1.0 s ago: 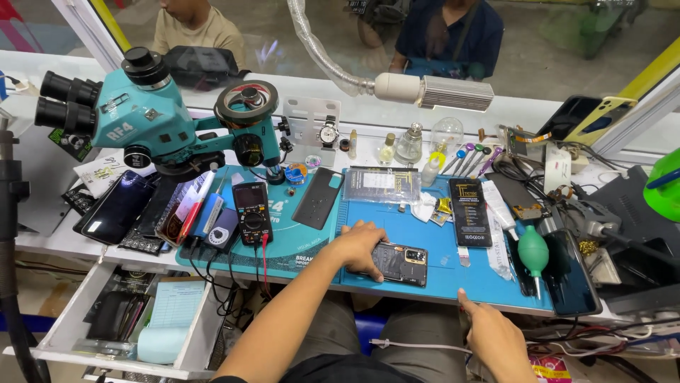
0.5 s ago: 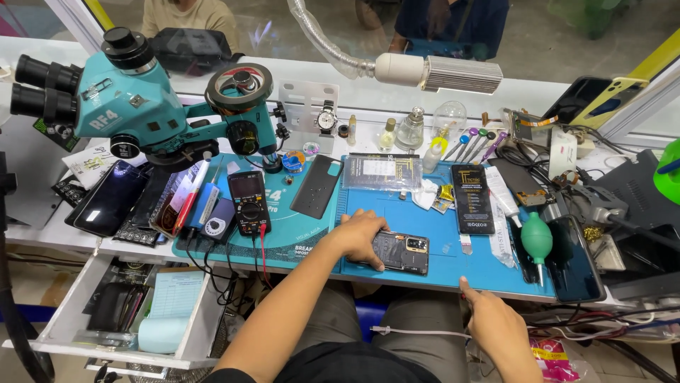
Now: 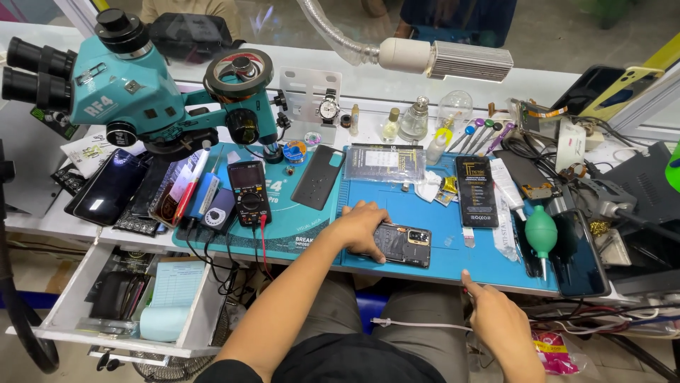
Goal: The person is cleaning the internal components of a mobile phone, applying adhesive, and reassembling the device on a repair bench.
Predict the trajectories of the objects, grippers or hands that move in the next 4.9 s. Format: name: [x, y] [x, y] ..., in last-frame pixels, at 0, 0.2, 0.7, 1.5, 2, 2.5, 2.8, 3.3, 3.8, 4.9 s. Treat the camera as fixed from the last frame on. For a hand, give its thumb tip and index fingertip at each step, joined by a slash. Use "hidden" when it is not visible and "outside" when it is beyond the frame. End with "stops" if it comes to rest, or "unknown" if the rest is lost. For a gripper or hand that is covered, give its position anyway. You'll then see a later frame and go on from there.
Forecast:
smartphone with back cover removed: [402, 245] [400, 244] [400, 243] [400, 243] [398, 243] [387, 221] [393, 232] [396, 239] stops
silver screwdriver with red cap: [469, 295] hidden hidden hidden [488, 256] [498, 242] [448, 216] [443, 212] [438, 199] [473, 207]
left hand: [386, 263]/[389, 223] [385, 263]/[388, 224] [385, 262]/[389, 223] [385, 262]/[389, 223] [382, 263]/[390, 233] [392, 219]/[391, 199] [398, 240]/[396, 200] [401, 256]/[403, 202] [401, 255]/[401, 199] [400, 248]/[404, 202]
right hand: [487, 308]/[463, 273] [485, 308]/[463, 273] [485, 309]/[463, 273] [485, 309]/[463, 273] [487, 263]/[485, 234] [505, 240]/[506, 241] [452, 214]/[458, 219] [436, 207]/[447, 217] [430, 203]/[449, 200] [474, 204]/[487, 209]

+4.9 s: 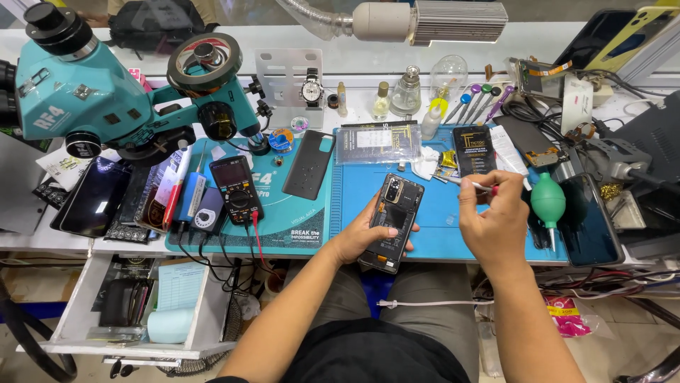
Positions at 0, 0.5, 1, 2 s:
smartphone with back cover removed: [391, 223] [386, 216] [363, 162] [369, 143]
silver screwdriver with red cap: [471, 184] [555, 244] [545, 253] [522, 211]
left hand: [397, 234]/[398, 184] [369, 197]/[407, 203] [364, 152]/[371, 144] [368, 139]/[380, 125]
right hand: [471, 180]/[485, 185] [557, 248]/[566, 257] [546, 257]/[551, 258] [522, 225]/[522, 224]

